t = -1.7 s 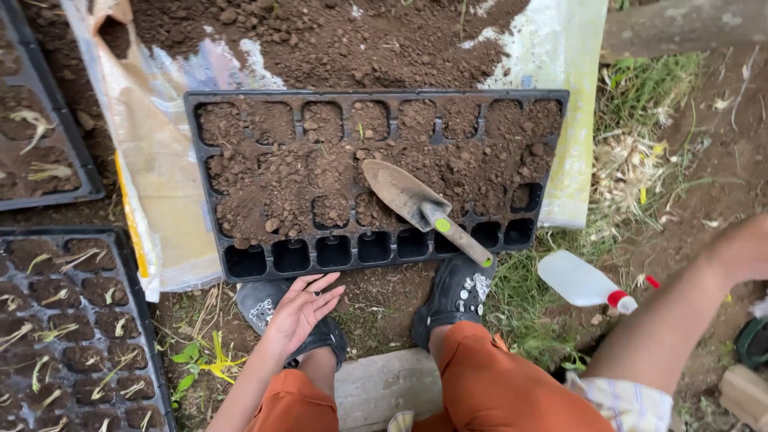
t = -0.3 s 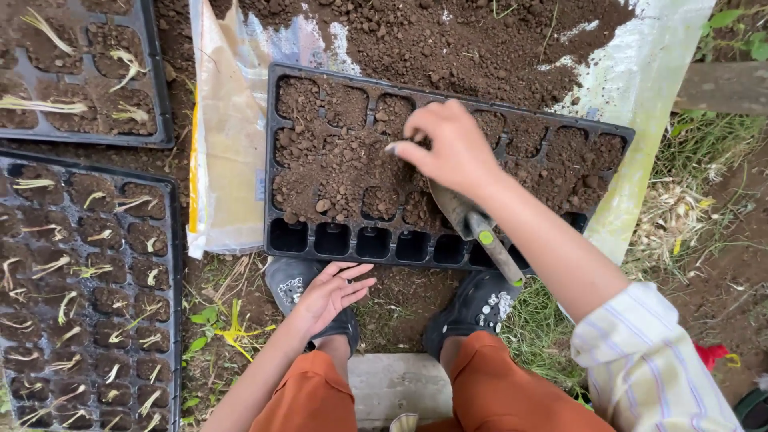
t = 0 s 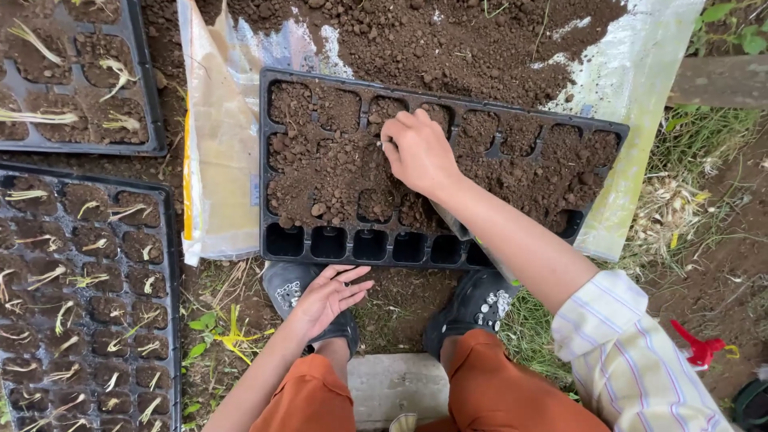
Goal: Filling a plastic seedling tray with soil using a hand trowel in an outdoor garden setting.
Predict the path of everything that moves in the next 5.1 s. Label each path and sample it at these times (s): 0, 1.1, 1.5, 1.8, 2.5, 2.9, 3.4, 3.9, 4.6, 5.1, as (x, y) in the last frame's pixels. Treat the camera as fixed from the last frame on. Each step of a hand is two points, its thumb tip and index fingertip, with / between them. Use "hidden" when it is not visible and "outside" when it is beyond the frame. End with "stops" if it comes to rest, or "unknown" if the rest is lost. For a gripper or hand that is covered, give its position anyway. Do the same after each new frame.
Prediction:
metal hand trowel with green-spotted grey handle: (456, 224) (456, 224) (456, 224) (470, 221) (463, 99) (436, 3) (501, 59) (599, 275) (599, 302) (626, 326)
right hand: (388, 144)/(388, 145) (426, 120)/(422, 116) (743, 153)/(750, 144) (488, 262)/(504, 239) (493, 112)/(494, 130) (447, 38)/(465, 37) (514, 111)/(530, 94) (596, 323)/(610, 313) (607, 350)/(630, 339) (628, 375)/(656, 357)

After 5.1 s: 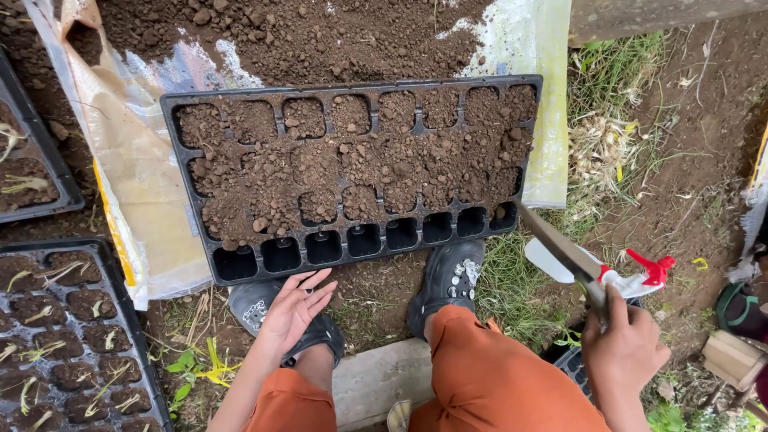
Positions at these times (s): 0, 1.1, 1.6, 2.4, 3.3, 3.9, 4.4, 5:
metal hand trowel with green-spotted grey handle: (578, 264) outside outside (391, 17) (392, 13) (400, 19) (327, 206) (241, 251)
right hand: (591, 310)/(611, 286) outside (429, 21)/outside (402, 3)/outside outside (425, 39)/(421, 16) (356, 202)/(350, 182) (274, 242)/(248, 231)

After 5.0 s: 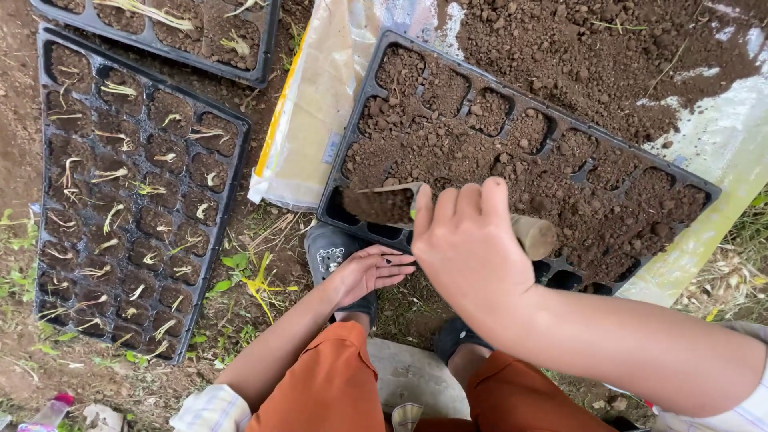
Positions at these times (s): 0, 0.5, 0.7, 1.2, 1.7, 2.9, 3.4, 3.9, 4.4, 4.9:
metal hand trowel with green-spotted grey handle: (410, 205) (464, 182) (656, 114) (602, 44) (634, 18) (453, 217) (535, 203) (548, 20) outside (595, 87)
right hand: (447, 214)/(425, 190) (519, 196)/(508, 160) (673, 164)/(687, 133) (617, 72)/(610, 60) (637, 57)/(655, 29) (496, 229)/(478, 209) (587, 224)/(572, 189) (570, 44)/(557, 43) outside (615, 110)/(618, 83)

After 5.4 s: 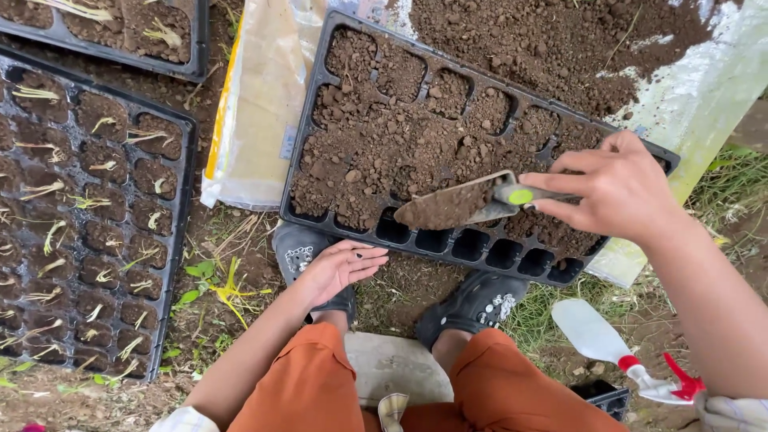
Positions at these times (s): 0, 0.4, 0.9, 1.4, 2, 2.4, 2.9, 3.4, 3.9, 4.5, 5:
metal hand trowel with green-spotted grey handle: (497, 198) (470, 203) (462, 217) (504, 4) outside outside (533, 13) (534, 180) (504, 211) (498, 236) (544, 75)
right hand: (532, 205)/(526, 180) (531, 217)/(494, 180) (477, 237)/(483, 224) (551, 31)/(526, 21) outside outside (560, 36)/(564, 20) (575, 173)/(574, 165) (525, 215)/(573, 208) (566, 292)/(529, 252) (666, 119)/(635, 89)

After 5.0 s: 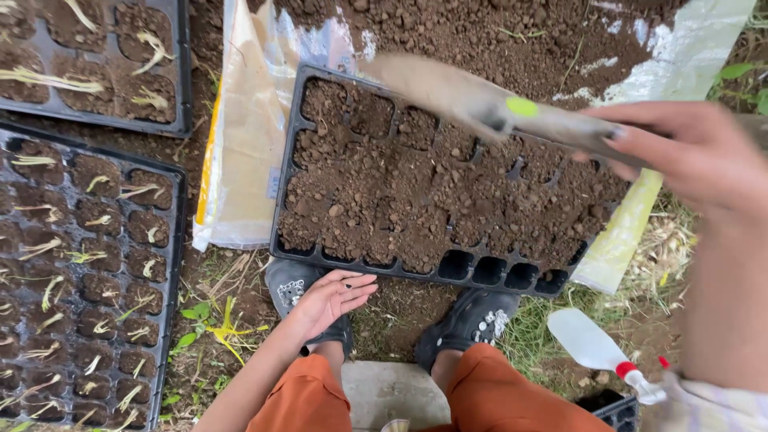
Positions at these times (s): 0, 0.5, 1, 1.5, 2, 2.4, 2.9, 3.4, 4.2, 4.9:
metal hand trowel with green-spotted grey handle: (494, 110) (415, 29) (465, 5) (481, 12) (544, 160) (545, 229) (528, 249) (532, 277) (423, 15) (525, 18)
right hand: (603, 143)/(575, 118) (454, 50)/(451, 67) (467, 23)/(479, 33) (489, 43)/(500, 41) (615, 145)/(610, 158) (620, 187)/(623, 193) (552, 235)/(619, 242) (582, 328)/(596, 306) (459, 51)/(462, 68) (509, 17)/(528, 9)

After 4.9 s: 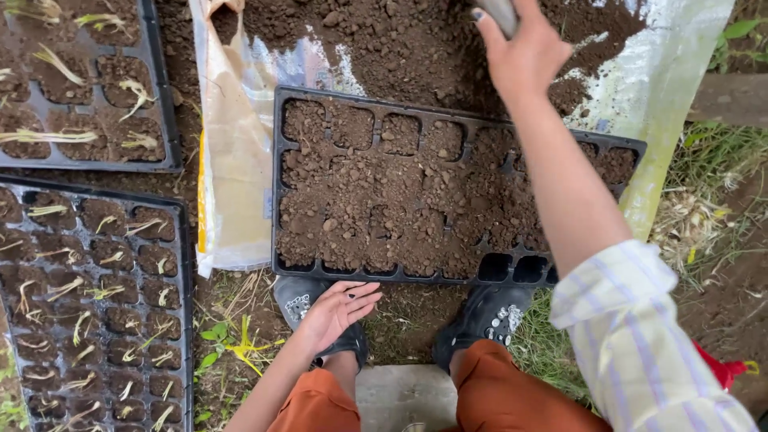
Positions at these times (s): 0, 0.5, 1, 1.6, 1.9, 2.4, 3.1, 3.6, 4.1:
metal hand trowel with green-spotted grey handle: (497, 10) (592, 117) (592, 235) (595, 256) (591, 277) (608, 236) outside outside (544, 86)
right hand: (480, 12)/(499, 0) (676, 113)/(686, 140) (685, 194)/(684, 200) (694, 222)/(716, 258) (665, 268)/(705, 320) (697, 296)/(710, 274) (520, 31)/(512, 51) outside/(482, 15) (598, 113)/(595, 131)

